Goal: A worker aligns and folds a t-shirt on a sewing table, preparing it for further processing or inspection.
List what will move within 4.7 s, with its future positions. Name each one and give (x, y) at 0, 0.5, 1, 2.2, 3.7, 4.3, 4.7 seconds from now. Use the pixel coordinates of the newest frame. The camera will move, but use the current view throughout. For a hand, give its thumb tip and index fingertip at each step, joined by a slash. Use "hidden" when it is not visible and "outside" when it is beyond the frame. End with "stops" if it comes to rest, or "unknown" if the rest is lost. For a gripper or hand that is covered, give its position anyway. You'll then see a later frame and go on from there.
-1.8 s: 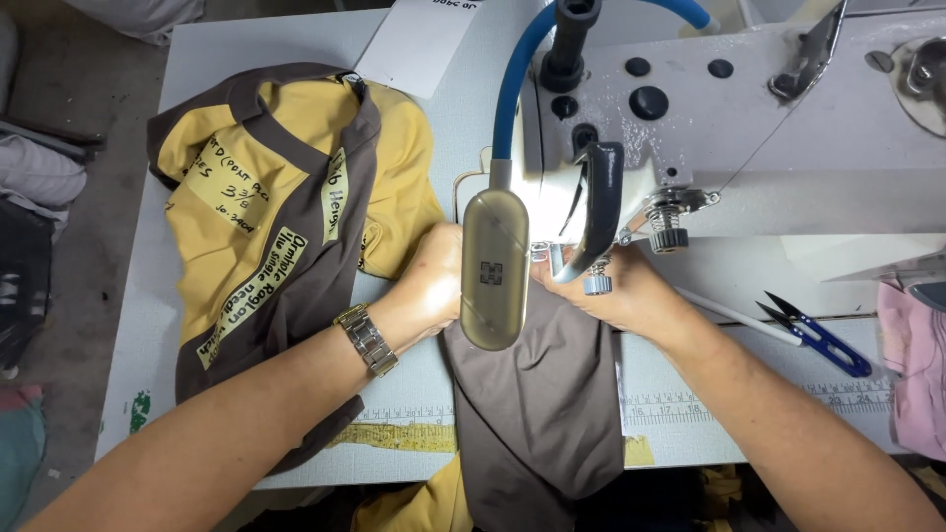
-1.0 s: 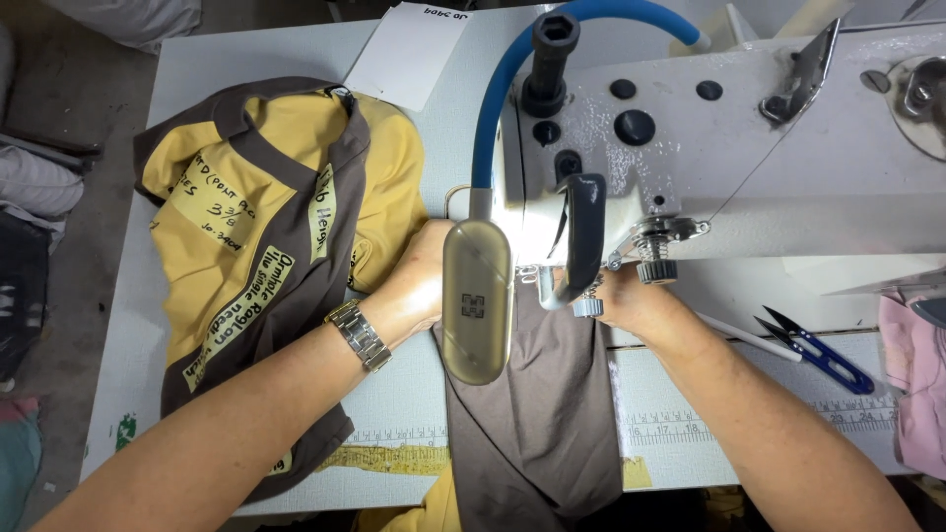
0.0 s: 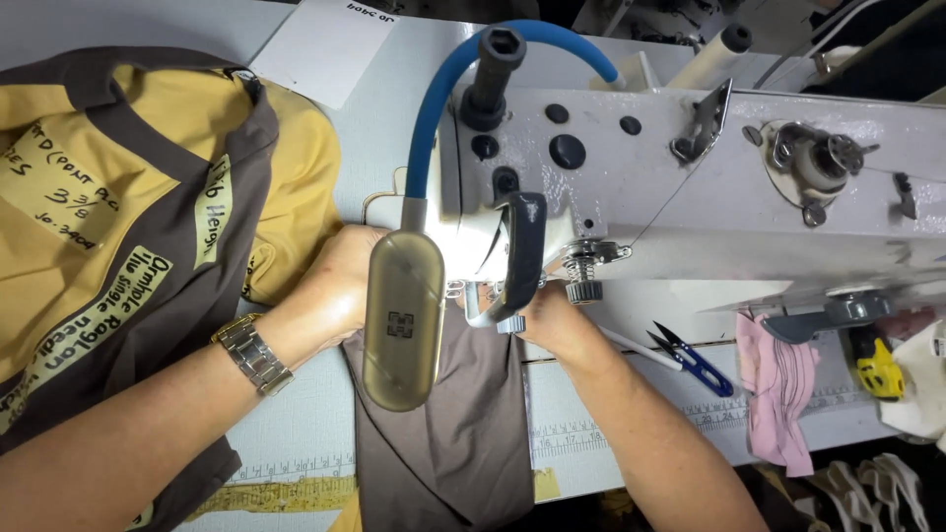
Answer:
brown and yellow t-shirt without tape labels: (443, 436) (449, 435) (445, 422) (448, 432) (453, 449) outside outside
left hand: (404, 250)/(392, 250) (410, 251)/(401, 252) (418, 246)/(412, 246) (447, 256)/(436, 250) (457, 328)/(450, 298) (452, 457)/(455, 429) (382, 396)/(384, 387)
right hand: (480, 307)/(482, 281) (481, 293)/(471, 274) (531, 303)/(513, 279) (490, 281)/(489, 270) (444, 321)/(463, 315) (464, 430)/(449, 419) (493, 453)/(482, 438)

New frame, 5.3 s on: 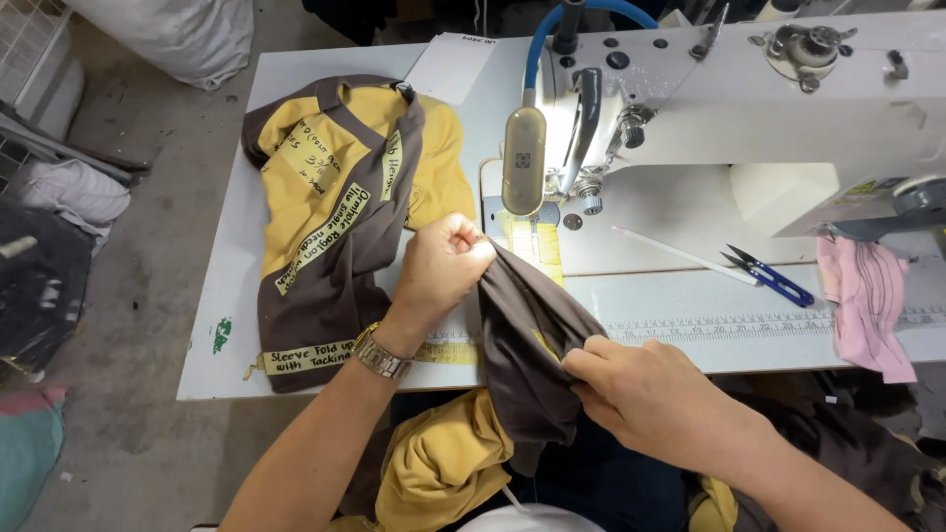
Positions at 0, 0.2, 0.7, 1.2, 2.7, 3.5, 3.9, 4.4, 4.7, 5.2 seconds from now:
brown and yellow t-shirt without tape labels: (510, 377) (516, 382) (537, 384) (545, 393) (491, 426) (471, 446) (429, 431) (454, 471) (445, 464) (455, 452)
left hand: (478, 249)/(461, 259) (507, 259)/(490, 262) (533, 296)/(525, 289) (528, 317)/(538, 272) (492, 488)/(499, 471) (471, 463)/(480, 462) (403, 481)/(384, 492) (443, 431)/(443, 438) (433, 413)/(439, 425) (440, 410)/(445, 422)
right hand: (580, 388)/(597, 388) (598, 385)/(594, 371) (649, 399)/(648, 389) (603, 407)/(635, 408) (533, 495)/(540, 494) (487, 451)/(474, 454) (460, 486)/(472, 505) (476, 433)/(470, 440) (468, 415)/(470, 430) (489, 417)/(476, 410)

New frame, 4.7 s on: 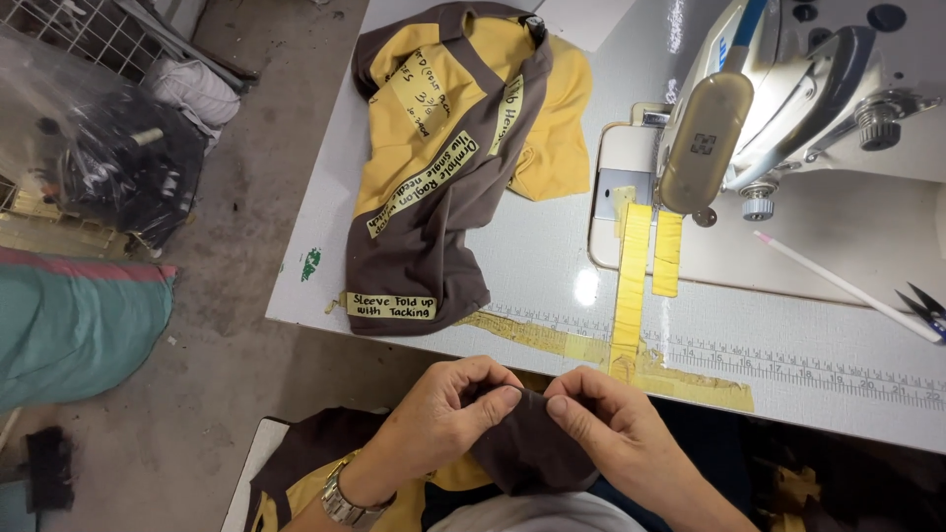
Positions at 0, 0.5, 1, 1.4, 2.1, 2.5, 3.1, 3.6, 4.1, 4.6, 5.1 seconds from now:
brown and yellow t-shirt without tape labels: (520, 448) (533, 438) (537, 433) (543, 435) (542, 434) (548, 415) (533, 421) (537, 420) stops
left hand: (519, 394)/(523, 407) (527, 393)/(529, 406) (529, 384)/(536, 394) (539, 401)/(546, 388) (537, 413)/(545, 383) (534, 421)/(539, 415) (527, 461)/(533, 477) (524, 462)/(537, 471) (517, 461)/(539, 482) (530, 471)/(547, 466) (540, 467)/(543, 481)
right hand: (551, 402)/(550, 417) (573, 409)/(559, 398) (578, 409)/(571, 398) (586, 415)/(579, 406) (578, 414)/(576, 398) (578, 435)/(576, 416) (587, 502)/(581, 494) (570, 487)/(578, 467) (588, 503)/(580, 492) (575, 511)/(580, 481) (574, 506)/(583, 480)

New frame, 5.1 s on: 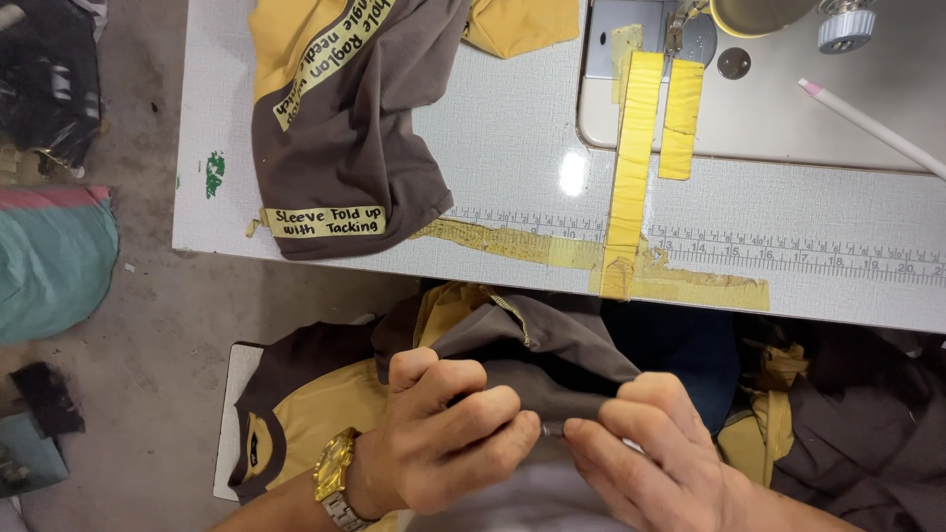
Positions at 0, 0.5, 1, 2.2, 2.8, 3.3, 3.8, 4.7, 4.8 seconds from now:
brown and yellow t-shirt without tape labels: (525, 355) (527, 344) (524, 341) (544, 342) (562, 327) (540, 339) (537, 343) (517, 357) (518, 360)
left hand: (520, 418)/(525, 431) (534, 414)/(538, 400) (538, 406)/(554, 407) (542, 383)/(546, 381) (564, 366)/(555, 370) (531, 398)/(535, 413) (540, 394)/(538, 410) (552, 453)/(544, 456) (551, 468)/(547, 462)
right hand: (563, 442)/(573, 416) (588, 416)/(571, 404) (586, 425)/(565, 408) (578, 382)/(581, 394) (590, 368)/(586, 363) (592, 404)/(597, 400) (580, 419)/(581, 403) (558, 447)/(571, 441) (559, 453)/(572, 450)

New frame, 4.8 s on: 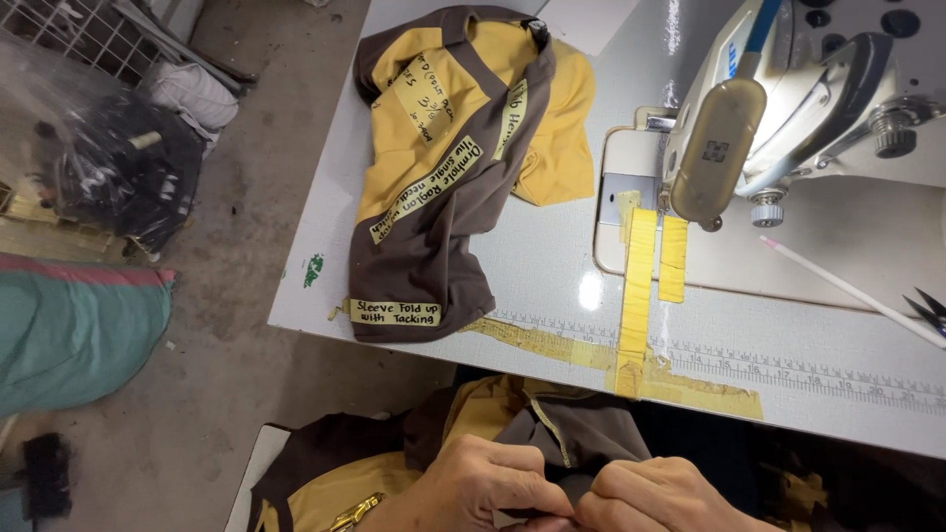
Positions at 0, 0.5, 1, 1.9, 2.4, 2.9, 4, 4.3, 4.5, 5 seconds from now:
brown and yellow t-shirt without tape labels: (544, 429) (546, 423) (562, 440) (556, 444) (551, 439) (544, 408) (601, 511) outside outside (584, 429)
left hand: (571, 520)/(567, 517) (563, 515)/(570, 502) (563, 439)/(568, 445) (579, 519)/outside (576, 525)/(591, 518) outside outside outside outside (613, 353)/(602, 364)
right hand: (577, 516)/(588, 517) (574, 487)/(590, 502) (582, 437)/(593, 449) outside (607, 529)/(611, 530) unknown

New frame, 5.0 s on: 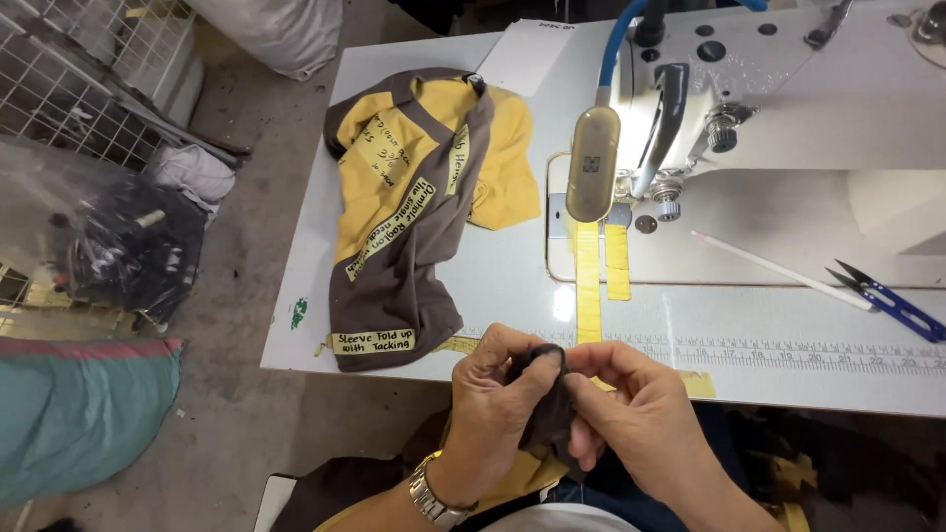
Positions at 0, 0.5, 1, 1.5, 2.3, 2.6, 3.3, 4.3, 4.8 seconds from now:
brown and yellow t-shirt without tape labels: (540, 429) (563, 418) (576, 415) (558, 409) (566, 401) (562, 401) (556, 397) (576, 331) (611, 362)
left hand: (554, 357)/(545, 367) (575, 347)/(569, 352) (585, 346)/(584, 344) (570, 342)/(591, 340) (606, 318)/(601, 316) (585, 329)/(601, 317) (610, 296)/(608, 294) (614, 237)/(609, 232) (607, 288)/(606, 288)
right hand: (565, 378)/(557, 370) (593, 359)/(576, 362) (595, 341)/(590, 352) (603, 341)/(607, 354) (622, 328)/(612, 332) (618, 323)/(618, 325) (617, 304)/(612, 301) (624, 227)/(647, 252) (641, 297)/(637, 306)

